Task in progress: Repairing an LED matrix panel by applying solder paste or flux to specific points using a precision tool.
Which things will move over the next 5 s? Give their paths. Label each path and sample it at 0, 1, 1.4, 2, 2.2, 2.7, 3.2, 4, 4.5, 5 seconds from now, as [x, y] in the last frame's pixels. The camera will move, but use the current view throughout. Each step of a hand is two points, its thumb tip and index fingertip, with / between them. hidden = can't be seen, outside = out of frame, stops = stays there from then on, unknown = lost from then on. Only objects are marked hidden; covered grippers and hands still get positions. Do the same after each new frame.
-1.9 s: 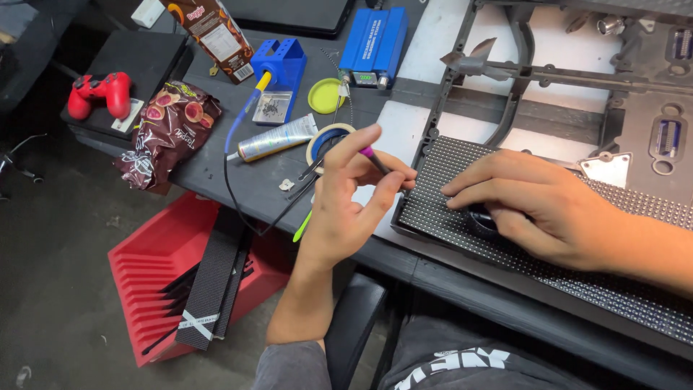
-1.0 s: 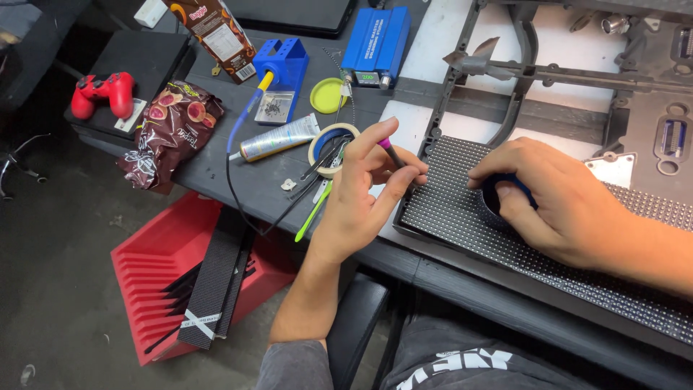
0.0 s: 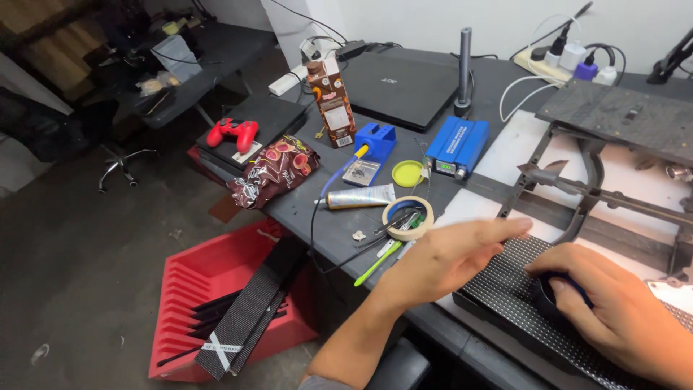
black precision screwdriver with pink cap: hidden [490, 241] [488, 233] [488, 238] [488, 235] [494, 235] [489, 232] [491, 220] [493, 211] [492, 211]
left hand: [501, 255]/[524, 226] [494, 261]/[506, 214] [494, 252]/[504, 213] [497, 254]/[506, 219] [495, 250]/[505, 217] [497, 254]/[507, 212] [493, 250]/[498, 209] [499, 235]/[476, 192] [497, 225]/[494, 182] [499, 226]/[499, 186]
right hand: [555, 284]/[532, 272] [552, 284]/[528, 270] [542, 290]/[528, 270] [537, 292]/[528, 265] [535, 293]/[528, 267] [537, 296]/[528, 266] [536, 294]/[529, 262] [557, 282]/[529, 280] [570, 276]/[543, 263] [565, 273]/[544, 263]

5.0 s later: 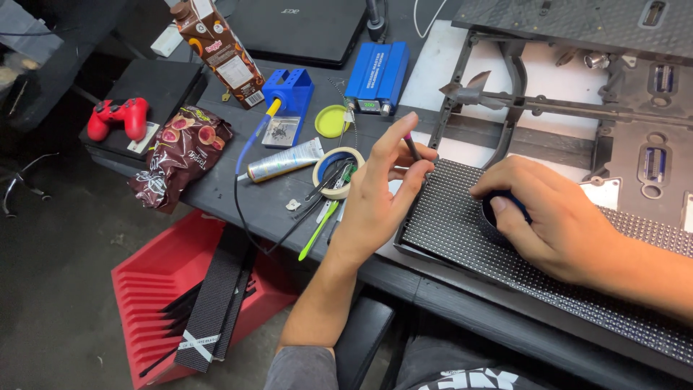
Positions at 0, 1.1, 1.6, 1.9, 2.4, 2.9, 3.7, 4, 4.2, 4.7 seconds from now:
black precision screwdriver with pink cap: [414, 151] hidden hidden hidden [430, 142] [429, 148] [433, 146] [431, 150] [431, 149] [413, 157]
left hand: [424, 167]/[414, 120] [445, 156]/[449, 126] [430, 159]/[446, 119] [442, 161]/[448, 115] [443, 158]/[451, 115] [447, 163]/[448, 118] [444, 162]/[452, 110] [448, 167]/[446, 115] [443, 163]/[445, 117] [429, 170]/[395, 129]
right hand: [499, 201]/[478, 194] [494, 202]/[476, 195] [489, 204]/[472, 197] [492, 206]/[474, 198] [491, 209]/[477, 197] [491, 209]/[475, 196] [491, 209]/[477, 196] [491, 208]/[475, 195] [491, 208]/[475, 195] [486, 213]/[477, 180]

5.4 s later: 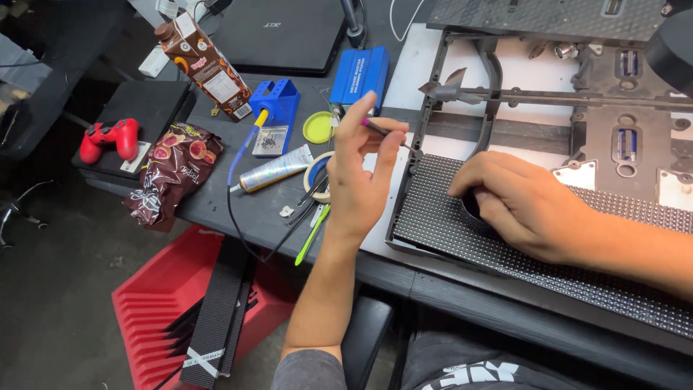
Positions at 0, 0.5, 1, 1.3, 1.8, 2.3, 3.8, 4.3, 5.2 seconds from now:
black precision screwdriver with pink cap: [382, 131] [401, 136] [405, 134] [405, 133] [411, 132] hidden hidden hidden [428, 118]
small round dark blue container: [478, 209] [486, 188] [489, 182] [489, 183] [488, 185] [487, 187] [490, 187] [486, 191] [494, 185]
left hand: [395, 137]/[372, 98] [409, 142]/[402, 104] [414, 141]/[406, 100] [414, 140]/[408, 99] [419, 140]/[419, 95] [432, 130]/[457, 84] [425, 130]/[433, 83] [428, 128]/[432, 76] [442, 138]/[441, 83]
right hand: [485, 192]/[455, 192] [497, 174]/[473, 169] [493, 169]/[477, 167] [493, 171]/[476, 169] [493, 172]/[477, 170] [492, 179]/[476, 175] [483, 171]/[469, 164] [487, 176]/[469, 169] [487, 175]/[475, 172]

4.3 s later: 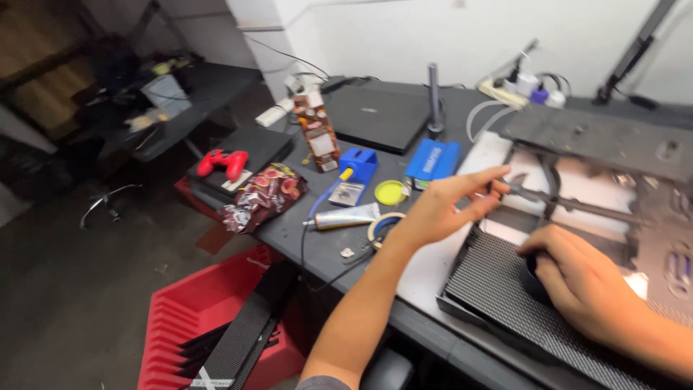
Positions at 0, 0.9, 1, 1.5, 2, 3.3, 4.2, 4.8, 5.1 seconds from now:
black precision screwdriver with pink cap: hidden [496, 201] [497, 200] [495, 201] [486, 192] [537, 244] [501, 194] [509, 202] [514, 204]
small round dark blue container: [537, 275] [546, 269] [547, 268] [547, 269] [551, 264] [546, 266] [532, 318] [587, 307] [588, 308]
left hand: [495, 209]/[506, 171] [505, 219]/[512, 178] [500, 214]/[513, 175] [500, 213]/[511, 173] [490, 202]/[495, 161] [528, 248]/[543, 243] [509, 207]/[503, 162] [515, 210]/[516, 166] [520, 212]/[523, 169]
right hand: [539, 262]/[524, 253] [540, 259]/[529, 254] [539, 258]/[529, 254] [539, 258]/[529, 254] [533, 262]/[533, 236] [526, 270]/[528, 227] [505, 322]/[505, 309] [557, 306]/[557, 290] [558, 306]/[559, 292]

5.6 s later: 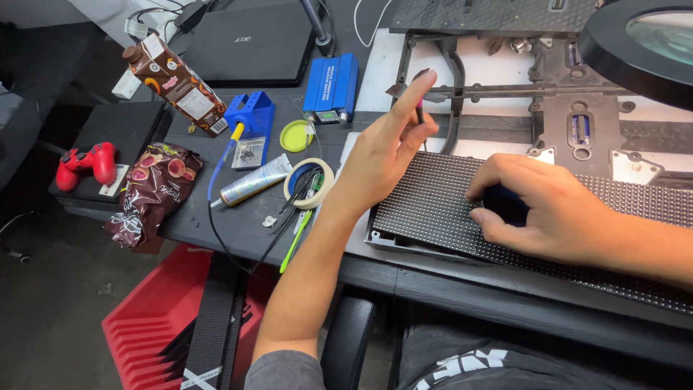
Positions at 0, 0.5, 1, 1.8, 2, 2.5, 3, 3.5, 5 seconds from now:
black precision screwdriver with pink cap: [420, 117] [435, 112] hidden hidden hidden [418, 108] [420, 120] [420, 117] [444, 118]
left hand: [425, 129]/[428, 77] [442, 127]/[462, 75] [434, 121]/[452, 76] [428, 132]/[436, 82] [426, 125]/[434, 77] [433, 126]/[437, 75] [428, 118]/[437, 72] [436, 127]/[439, 79] [455, 126]/[455, 72]
right hand: [476, 215]/[473, 198] [475, 214]/[474, 199] [476, 216]/[473, 203] [475, 207]/[467, 199] [473, 211]/[468, 199] [471, 214]/[466, 197] [472, 223]/[467, 193] [474, 221]/[466, 192] [509, 173]/[490, 185]

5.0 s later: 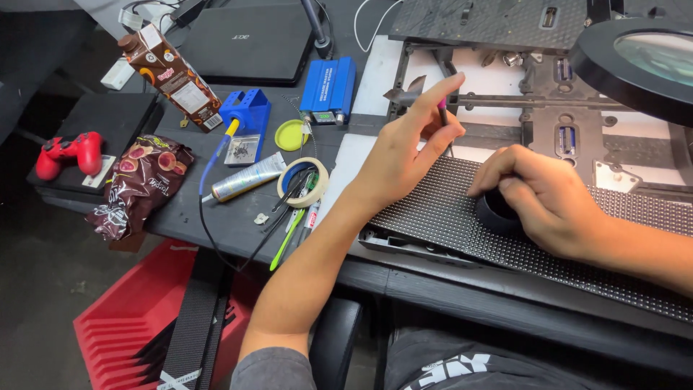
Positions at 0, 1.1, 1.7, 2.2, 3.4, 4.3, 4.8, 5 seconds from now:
black precision screwdriver with pink cap: [445, 122] [462, 120] [459, 135] [450, 128] [454, 128] [453, 126] [451, 124] [445, 130]
left hand: [455, 131]/[458, 78] [470, 141]/[484, 91] [480, 125]/[505, 80] [470, 129]/[483, 89] [469, 135]/[482, 90] [463, 133]/[479, 92] [459, 142]/[478, 95] [460, 140]/[477, 91]
right hand: [505, 179]/[487, 189] [504, 178]/[484, 181] [497, 173]/[479, 178] [493, 179]/[480, 174] [491, 180]/[480, 174] [491, 178]/[480, 172] [486, 181]/[477, 180] [480, 184]/[476, 181]

